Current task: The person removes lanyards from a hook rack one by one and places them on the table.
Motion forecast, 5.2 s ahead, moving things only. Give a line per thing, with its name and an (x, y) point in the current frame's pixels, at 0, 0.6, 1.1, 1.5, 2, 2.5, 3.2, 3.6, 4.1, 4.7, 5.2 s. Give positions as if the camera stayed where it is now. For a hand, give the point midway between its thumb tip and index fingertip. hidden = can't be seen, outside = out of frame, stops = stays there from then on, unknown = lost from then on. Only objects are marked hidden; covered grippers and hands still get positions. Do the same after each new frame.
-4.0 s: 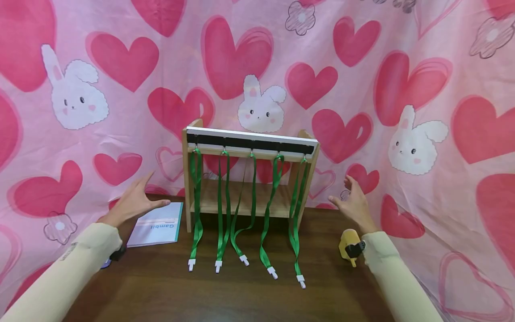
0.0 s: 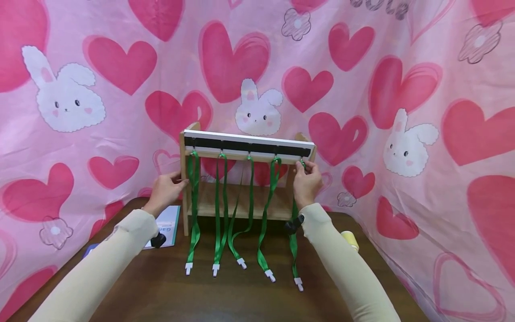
green lanyard with white clip: (295, 219) (296, 219) (296, 219) (297, 218) (298, 219) (299, 220) (308, 221) (309, 223) (318, 235) (313, 246) (301, 257)
right hand: (301, 161) (301, 164) (301, 165) (301, 165) (302, 166) (303, 165) (315, 160) (319, 166) (320, 189) (316, 215) (292, 241)

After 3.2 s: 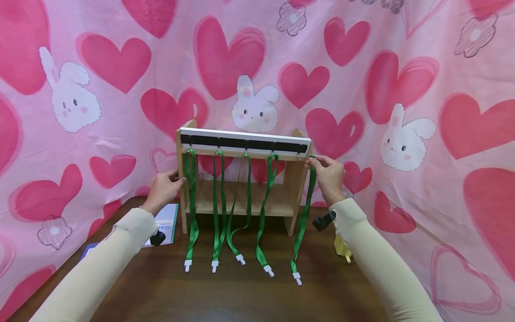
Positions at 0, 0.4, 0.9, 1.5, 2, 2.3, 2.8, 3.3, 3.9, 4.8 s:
green lanyard with white clip: (305, 216) (307, 219) (316, 231) (310, 242) (299, 253) (293, 255) (297, 255) (296, 255) (301, 253) (301, 253)
right hand: (311, 156) (316, 163) (317, 185) (314, 211) (290, 237) (282, 239) (293, 237) (293, 241) (296, 235) (314, 186)

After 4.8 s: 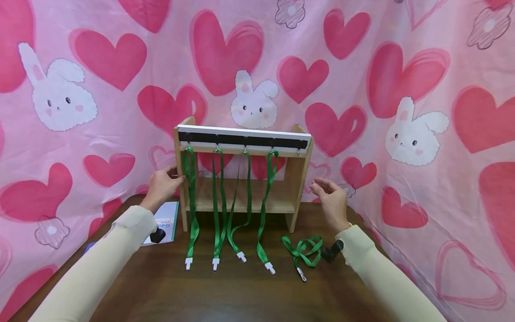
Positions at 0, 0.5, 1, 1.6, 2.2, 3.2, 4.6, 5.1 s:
green lanyard with white clip: (263, 211) (263, 211) (263, 211) (258, 212) (256, 212) (256, 215) (276, 240) (263, 245)
right hand: (314, 182) (311, 155) (287, 153) (270, 156) (265, 157) (265, 157) (276, 203) (260, 227)

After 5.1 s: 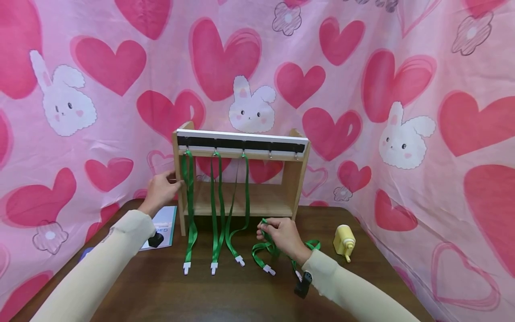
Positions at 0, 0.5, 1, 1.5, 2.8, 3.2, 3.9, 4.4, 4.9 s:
green lanyard with white clip: (262, 248) (261, 255) (261, 255) (262, 255) (267, 257) stops
right hand: (258, 229) (257, 239) (260, 240) (262, 241) (270, 204) (260, 171) (245, 157) (235, 158) (235, 157)

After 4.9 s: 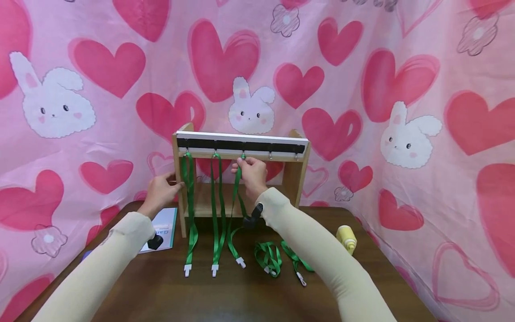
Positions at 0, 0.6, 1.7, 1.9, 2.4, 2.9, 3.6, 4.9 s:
green lanyard with white clip: (237, 217) (240, 219) (248, 220) (251, 224) (249, 238) (243, 246) (240, 253) (238, 254)
right hand: (235, 158) (240, 160) (249, 169) (253, 175) (251, 197) (237, 221) (231, 228) (235, 232)

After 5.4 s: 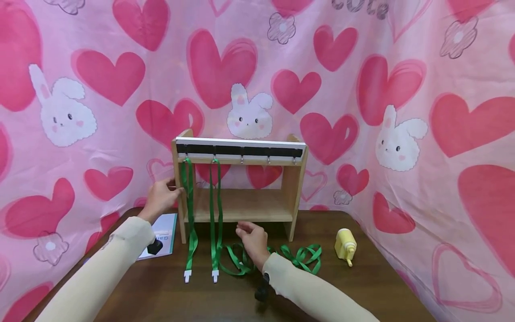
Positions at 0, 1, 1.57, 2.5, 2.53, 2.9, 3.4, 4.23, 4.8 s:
green lanyard with white clip: (216, 219) (216, 219) (216, 218) (210, 217) (209, 216) (207, 218) (209, 219) (210, 222) (221, 230)
right hand: (235, 227) (220, 160) (214, 162) (204, 162) (203, 162) (206, 161) (209, 164) (212, 168) (226, 184)

